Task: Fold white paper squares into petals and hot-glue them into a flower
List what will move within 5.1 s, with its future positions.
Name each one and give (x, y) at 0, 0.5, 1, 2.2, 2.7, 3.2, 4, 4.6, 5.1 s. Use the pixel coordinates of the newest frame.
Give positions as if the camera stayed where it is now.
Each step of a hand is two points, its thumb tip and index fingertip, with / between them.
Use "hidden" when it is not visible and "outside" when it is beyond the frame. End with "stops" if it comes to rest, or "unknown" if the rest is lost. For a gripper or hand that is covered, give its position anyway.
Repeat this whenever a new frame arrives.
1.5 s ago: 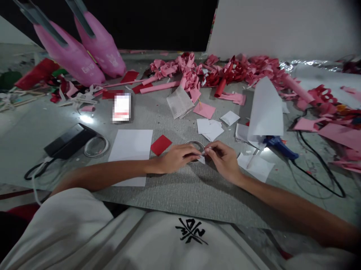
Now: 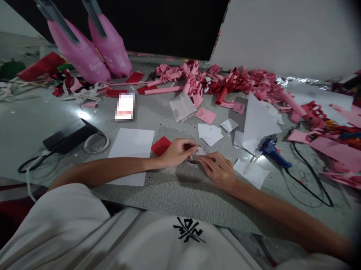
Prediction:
left hand: (200, 148)/(199, 150) (200, 150)/(201, 151) (201, 151)/(200, 153) (203, 155)/(200, 151) (201, 155)/(201, 149) (203, 152)/(202, 152) (202, 152)/(198, 153) stops
right hand: (203, 161)/(198, 158) (202, 159)/(197, 149) (203, 161)/(197, 159) (204, 151)/(205, 157) (203, 155)/(203, 155) (203, 150)/(205, 154) (204, 149)/(204, 153) (205, 154)/(201, 152) (205, 156)/(202, 157)

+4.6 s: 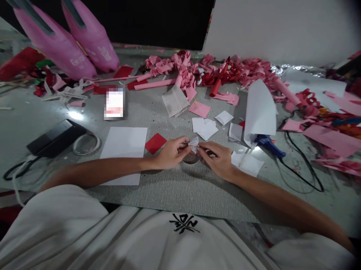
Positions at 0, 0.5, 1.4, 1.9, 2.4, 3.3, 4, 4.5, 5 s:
left hand: (194, 148)/(192, 150) (195, 150)/(194, 147) (197, 155)/(199, 140) (197, 155)/(196, 139) (196, 153)/(190, 140) (195, 149)/(189, 146) (195, 153)/(187, 148) (198, 157)/(192, 153) (198, 158)/(191, 153)
right hand: (199, 149)/(196, 147) (200, 151)/(197, 152) (199, 150)/(200, 136) (200, 149)/(199, 145) (200, 148)/(197, 142) (201, 145)/(199, 136) (200, 146)/(200, 141) (198, 150)/(198, 148) (199, 150)/(203, 154)

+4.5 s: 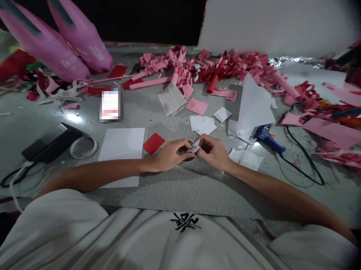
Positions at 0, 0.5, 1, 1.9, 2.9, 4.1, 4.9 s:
left hand: (197, 156)/(190, 151) (196, 156)/(190, 152) (196, 155)/(190, 150) (195, 157)/(190, 151) (195, 154)/(191, 146) (194, 152)/(196, 140) (193, 152)/(196, 144)
right hand: (196, 149)/(196, 147) (197, 148)/(201, 152) (199, 145)/(196, 143) (199, 147)/(196, 145) (197, 146)/(195, 143) (198, 146)/(198, 146) (198, 146)/(198, 146)

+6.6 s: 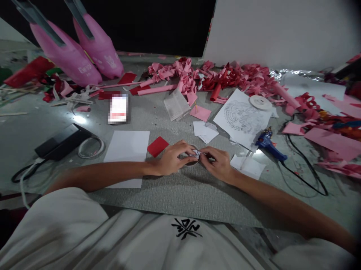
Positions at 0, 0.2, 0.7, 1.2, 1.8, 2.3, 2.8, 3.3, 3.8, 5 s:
folded white paper piece: (195, 153) (198, 150) (199, 145) (200, 150) (201, 147) (197, 142) (195, 143) (192, 139) stops
left hand: (198, 160)/(196, 157) (196, 154)/(192, 150) (195, 151)/(194, 145) (196, 155)/(197, 150) (197, 155)/(197, 149) (195, 150)/(192, 137) (197, 151)/(195, 139) (194, 145)/(192, 136) stops
right hand: (201, 154)/(198, 154) (202, 150)/(199, 149) (201, 148)/(201, 151) (199, 154)/(206, 159) (201, 149)/(204, 154) (197, 152)/(200, 141) (199, 151)/(197, 140) (195, 147)/(195, 138) stops

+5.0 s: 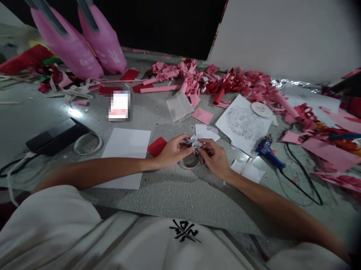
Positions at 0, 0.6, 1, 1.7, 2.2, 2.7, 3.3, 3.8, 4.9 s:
left hand: (197, 149)/(195, 139) (198, 153)/(197, 141) (198, 153)/(196, 143) (197, 154)/(201, 145) stops

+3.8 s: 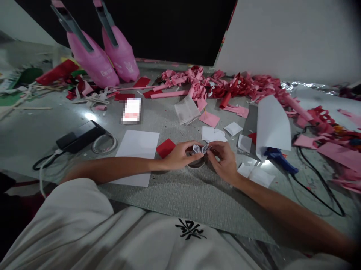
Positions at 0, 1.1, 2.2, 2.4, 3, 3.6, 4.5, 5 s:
right hand: (208, 152)/(210, 145) (211, 149)/(211, 143) (207, 155)/(207, 153) (206, 154)/(208, 154) (207, 149)/(207, 152) (202, 156)/(209, 156) (206, 153)/(208, 155) (206, 157)/(208, 156)

